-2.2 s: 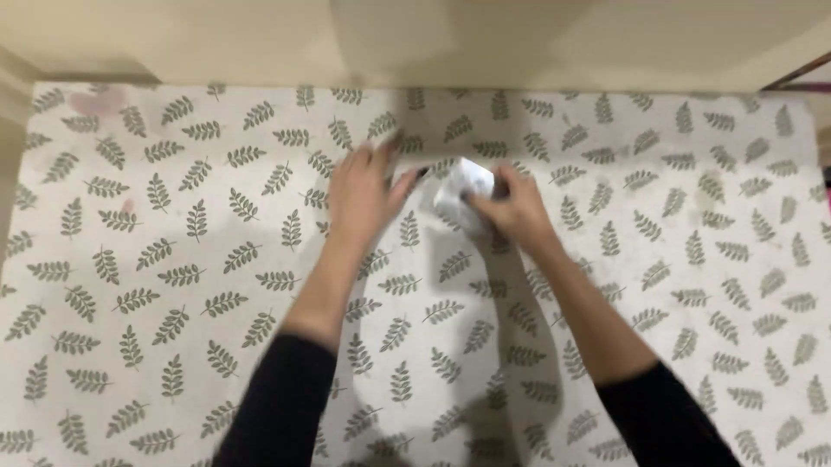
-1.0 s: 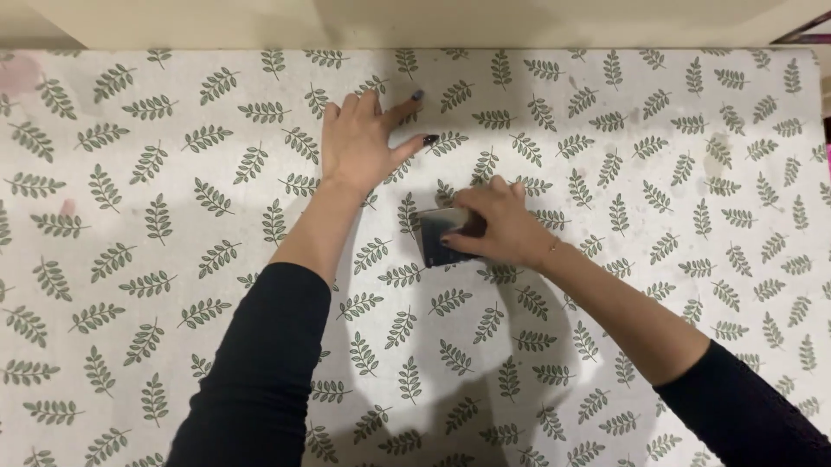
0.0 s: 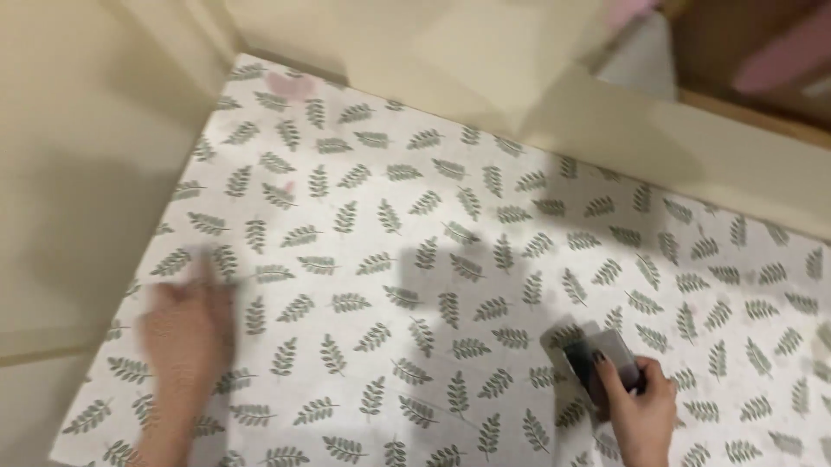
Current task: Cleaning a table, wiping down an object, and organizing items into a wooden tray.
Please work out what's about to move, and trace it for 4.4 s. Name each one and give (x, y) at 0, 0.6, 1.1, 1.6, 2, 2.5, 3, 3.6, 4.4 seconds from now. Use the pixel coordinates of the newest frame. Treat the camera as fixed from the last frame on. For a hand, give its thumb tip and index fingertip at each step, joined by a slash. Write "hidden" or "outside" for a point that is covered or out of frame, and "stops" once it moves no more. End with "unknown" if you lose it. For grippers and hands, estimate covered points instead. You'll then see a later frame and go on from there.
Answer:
rectangular metal scraper: (601, 365) (301, 148) (283, 135) (232, 129) (219, 128) (222, 126) (233, 148) (240, 148) (344, 111)
left hand: (242, 292)/(213, 256) (277, 202)/(246, 135) (269, 208)/(231, 135) (181, 125)/(148, 80) (193, 124)/(145, 59) (199, 130)/(144, 71) (201, 118)/(137, 70) (205, 117)/(139, 68) (248, 101)/(192, 58)
right hand: (598, 361)/(617, 364) (299, 147)/(329, 139) (283, 134)/(304, 120) (237, 121)/(231, 110) (224, 137)/(215, 112) (225, 142)/(218, 112) (229, 154)/(219, 126) (237, 158)/(228, 130) (352, 103)/(355, 102)

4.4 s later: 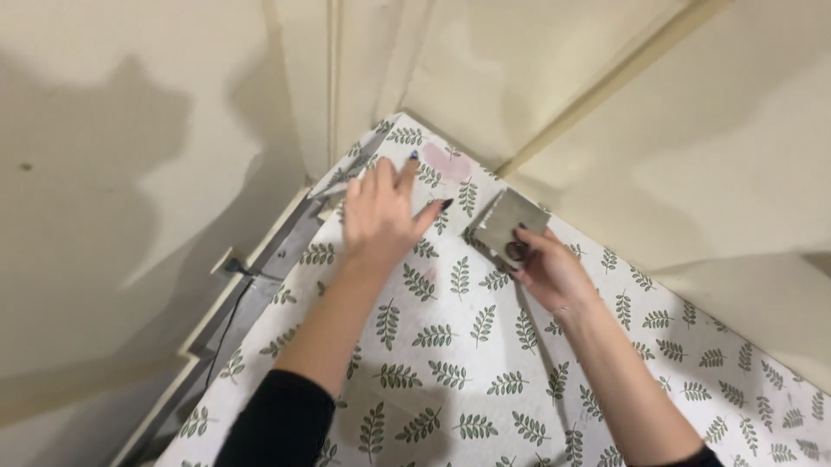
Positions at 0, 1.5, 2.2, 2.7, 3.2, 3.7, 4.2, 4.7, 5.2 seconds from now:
rectangular metal scraper: (508, 230) (453, 147) (455, 171) (439, 166) (460, 176) (453, 163) (444, 167) (448, 171) (484, 145)
left hand: (443, 204)/(406, 151) (436, 231)/(419, 134) (418, 233)/(419, 133) (418, 232)/(420, 130) (412, 231)/(417, 127) (414, 231)/(420, 128) (414, 230)/(416, 128) (414, 235)/(415, 137) (418, 233)/(414, 149)
right hand: (521, 228)/(519, 225) (477, 154)/(463, 134) (466, 169)/(443, 163) (462, 165)/(439, 162) (461, 175)/(442, 170) (455, 172)/(452, 167) (454, 185)/(446, 176) (457, 181)/(446, 173) (494, 167)/(481, 158)

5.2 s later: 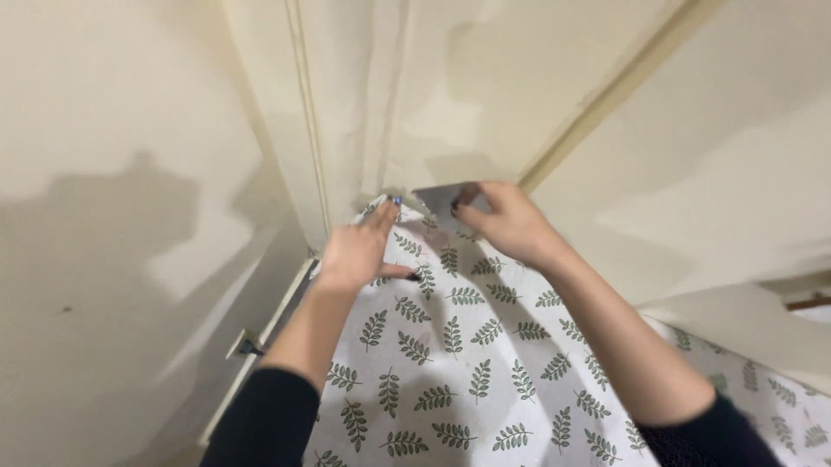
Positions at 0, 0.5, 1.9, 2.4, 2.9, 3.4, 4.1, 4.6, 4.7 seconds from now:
rectangular metal scraper: (445, 206) (551, 329) outside hidden hidden hidden hidden hidden hidden
left hand: (406, 290)/(389, 213) (265, 344)/(243, 331) outside unknown
right hand: (458, 225)/(445, 218) (574, 339)/(555, 312) outside unknown

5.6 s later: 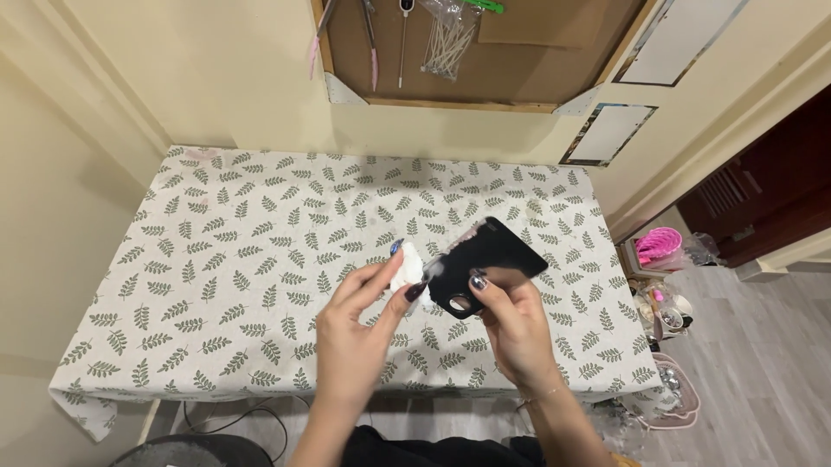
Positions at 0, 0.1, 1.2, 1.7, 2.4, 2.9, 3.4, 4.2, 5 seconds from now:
rectangular metal scraper: (484, 266) (481, 263) (414, 219) (406, 233) (411, 242) (410, 281) (431, 254) (410, 250) (406, 287)
crumpled white tissue: (409, 272) (406, 276) (392, 280) (385, 285) (381, 284) (357, 276) (370, 275) (357, 281) (293, 252)
left hand: (409, 288)/(395, 250) (407, 294)/(392, 254) (390, 281)/(403, 280) (389, 287)/(396, 283) (384, 284)/(395, 280) (355, 276)/(369, 272) (367, 279)/(378, 275) (374, 292)/(382, 294) (304, 255)/(317, 263)
right hand: (485, 284)/(478, 274) (481, 278)/(474, 269) (462, 250)/(448, 280) (457, 257)/(448, 286) (416, 293)/(407, 302) (412, 326)/(408, 333) (424, 300)/(412, 310) (402, 297)/(392, 302) (404, 319)/(397, 326)

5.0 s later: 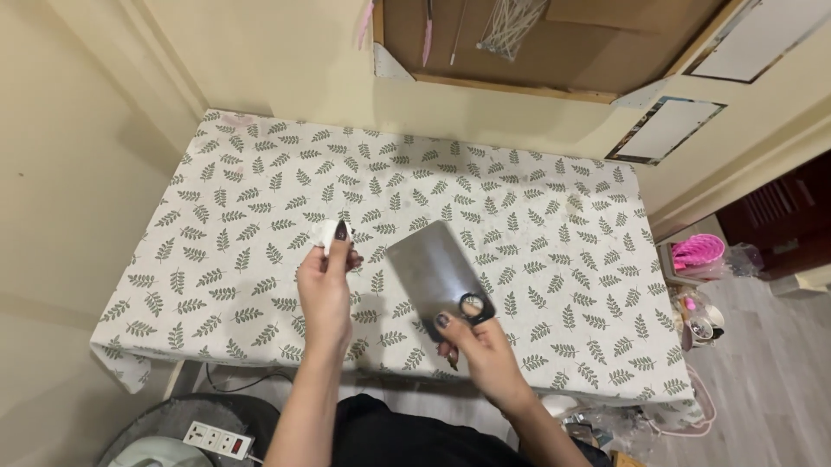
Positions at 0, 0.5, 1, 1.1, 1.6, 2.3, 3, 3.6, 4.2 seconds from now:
rectangular metal scraper: (439, 279) (423, 272) (462, 295) (462, 301) (481, 308) (475, 314) stops
crumpled white tissue: (335, 236) (287, 213) (287, 273) (316, 272) (484, 342) (476, 419) outside outside hidden
left hand: (346, 241)/(358, 250) (301, 226)/(306, 223) (300, 280)/(300, 282) (324, 285)/(324, 282) (493, 363)/(487, 347) (492, 436)/(483, 428) outside outside outside
right hand: (442, 318)/(433, 323) (437, 299)/(433, 315) (477, 303)/(460, 322) (484, 310)/(464, 334) (484, 364)/(503, 328) (488, 347)/(494, 317) outside outside outside

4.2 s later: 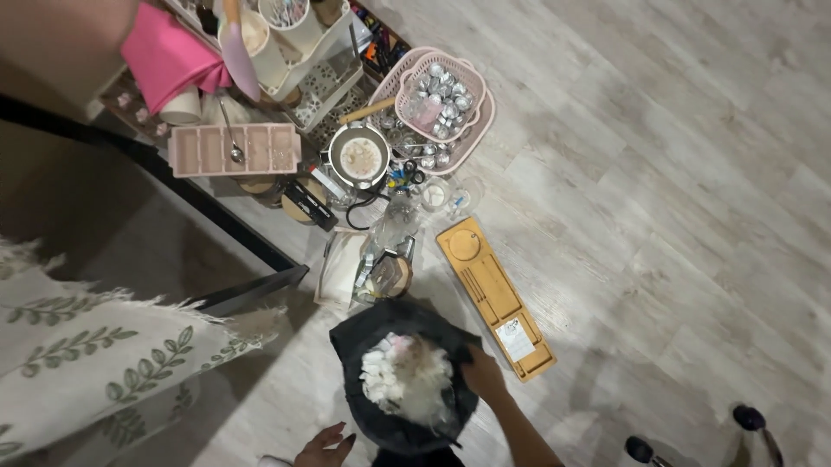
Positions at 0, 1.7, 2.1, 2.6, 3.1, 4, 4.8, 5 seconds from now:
trash bin with black liner: (408, 377) (557, 242) stops
left hand: (353, 439)/(339, 424) (391, 447)/(403, 383) outside unknown
right hand: (467, 363)/(468, 344) (467, 378)/(419, 349) outside outside (543, 462)/(543, 426) (479, 412)/(477, 407) (512, 273)/(506, 279) (555, 211)/(546, 217)

